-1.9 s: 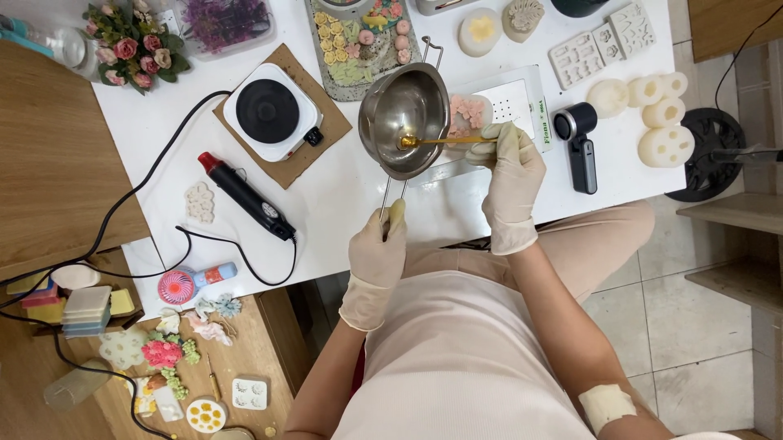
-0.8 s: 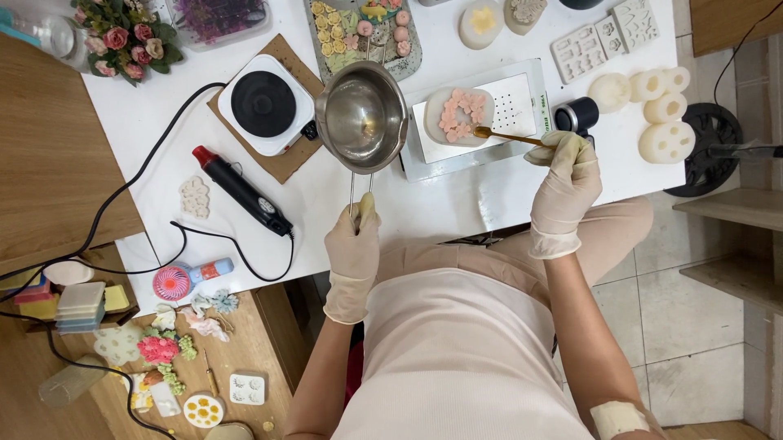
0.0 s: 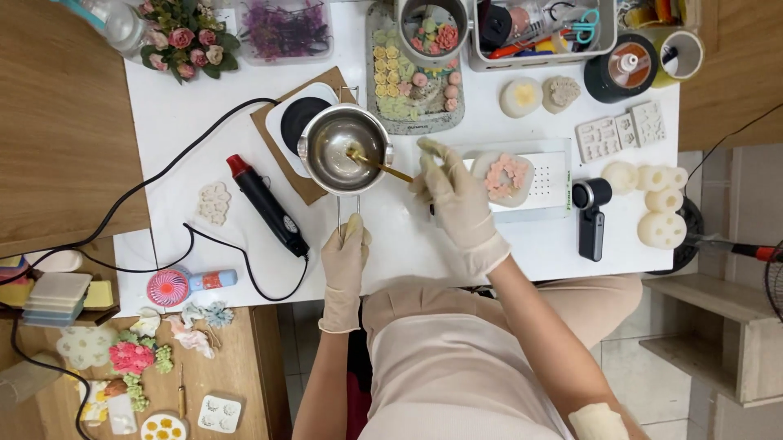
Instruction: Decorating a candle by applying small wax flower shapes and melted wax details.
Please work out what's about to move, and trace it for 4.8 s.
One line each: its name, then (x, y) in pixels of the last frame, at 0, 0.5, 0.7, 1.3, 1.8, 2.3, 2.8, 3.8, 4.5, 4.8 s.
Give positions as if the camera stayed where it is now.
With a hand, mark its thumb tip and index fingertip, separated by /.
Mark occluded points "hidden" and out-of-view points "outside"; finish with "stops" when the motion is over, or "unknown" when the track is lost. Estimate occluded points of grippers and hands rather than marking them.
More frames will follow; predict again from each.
steel melting pot with wire handle: (345, 149) (300, 127) (292, 119) (292, 115) (291, 125) stops
small gold spoon: (382, 166) (314, 123) stops
candle decorated with pink flowers: (503, 178) (503, 178) (503, 178) (503, 178) (503, 178) (503, 178) (503, 178) (488, 174) (487, 173) (484, 182)
small pink wax flower: hidden hidden hidden hidden (482, 150) (524, 197) (515, 199) (509, 196) (504, 195) hidden
left hand: (358, 219)/(365, 240) (318, 192)/(326, 204) (313, 186)/(325, 203) (312, 182)/(322, 202) (296, 182)/(275, 181) (448, 206)/(427, 175) (493, 218)/(477, 173) (517, 211)/(498, 158) (512, 211)/(497, 158) (509, 213)/(493, 164)
right hand: (424, 164)/(419, 147) (410, 99)/(403, 75) (408, 92)/(405, 70) (404, 97)/(403, 69) (490, 152)/(490, 146) (532, 200)/(527, 193) (526, 201)/(529, 196) (517, 196)/(528, 190) (516, 197)/(527, 190) (539, 207)/(550, 203)

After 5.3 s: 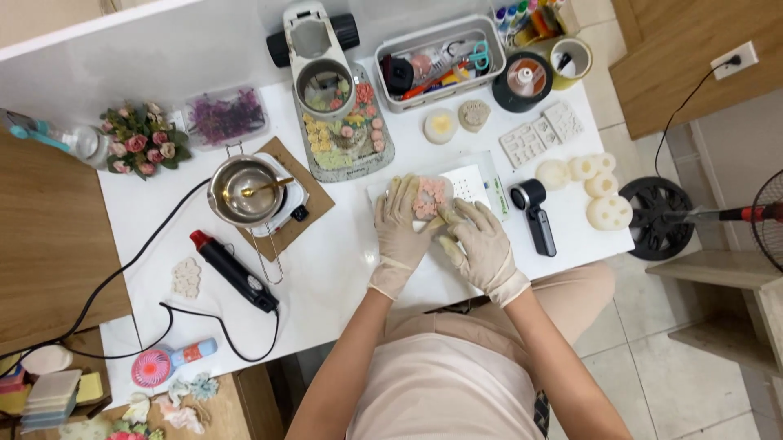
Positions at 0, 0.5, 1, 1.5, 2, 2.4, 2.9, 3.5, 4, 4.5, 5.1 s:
candle decorated with pink flowers: (428, 197) (422, 196) (422, 194) (421, 198) (427, 198) (423, 203) (416, 209) (414, 209) (417, 206) (423, 200) (422, 201)
left hand: (441, 222)/(413, 179) (433, 220)/(404, 177) (433, 219)/(405, 174) (445, 219)/(400, 172) (452, 215)/(404, 166) (446, 213)/(402, 162) (445, 211)/(403, 160) (438, 205)/(401, 162) (439, 216)/(401, 172) (437, 222)/(399, 175) (440, 222)/(397, 178)
right hand: (440, 241)/(447, 222) (430, 243)/(442, 233) (432, 242)/(443, 230) (457, 227)/(471, 207) (456, 202)/(470, 195) (448, 214)/(456, 187) (436, 225)/(445, 194) (432, 222)/(437, 191) (434, 228)/(443, 198) (432, 229)/(460, 194) (426, 235)/(453, 198)

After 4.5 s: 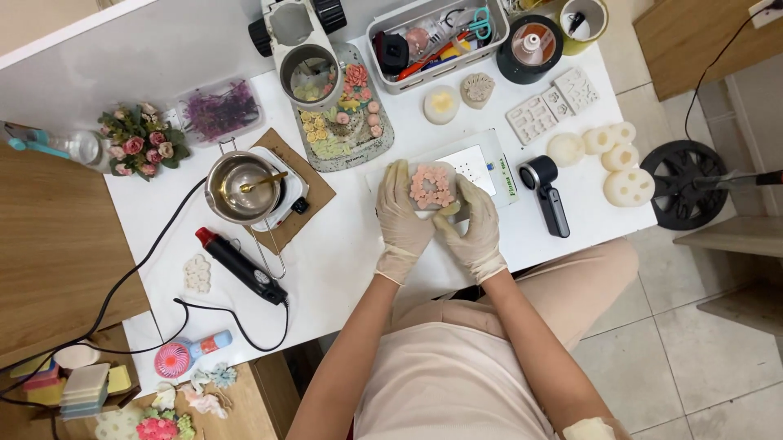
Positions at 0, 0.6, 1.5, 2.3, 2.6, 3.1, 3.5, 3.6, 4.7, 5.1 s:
left hand: (444, 208)/(400, 164) (446, 209)/(399, 167) (443, 204)/(401, 161) (441, 206)/(402, 165) (447, 208)/(404, 164) (447, 208)/(404, 164) (447, 206)/(403, 166) (445, 207)/(404, 166) (449, 222)/(402, 176) (447, 219)/(415, 179)
right hand: (437, 216)/(462, 180) (432, 222)/(456, 184) (436, 217)/(439, 189) (436, 223)/(443, 191) (438, 220)/(440, 194) (439, 222)/(443, 192) (435, 220)/(452, 188) (438, 220)/(442, 192) (488, 207)/(485, 196) (483, 202)/(478, 193)

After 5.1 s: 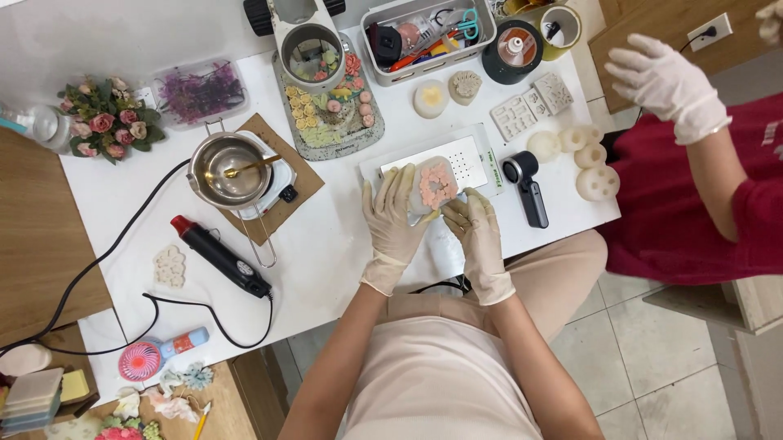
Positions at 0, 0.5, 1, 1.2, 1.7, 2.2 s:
left hand: (436, 214)/(410, 172) (431, 217)/(413, 179) (431, 217)/(397, 173) (433, 217)/(390, 171) (437, 217)/(392, 176) (438, 238)/(376, 227)
right hand: (475, 198)/(465, 190) (477, 195)/(459, 190) (476, 190)/(449, 193) (474, 188)/(455, 193) (472, 192)/(466, 189) (504, 186)/(491, 173)

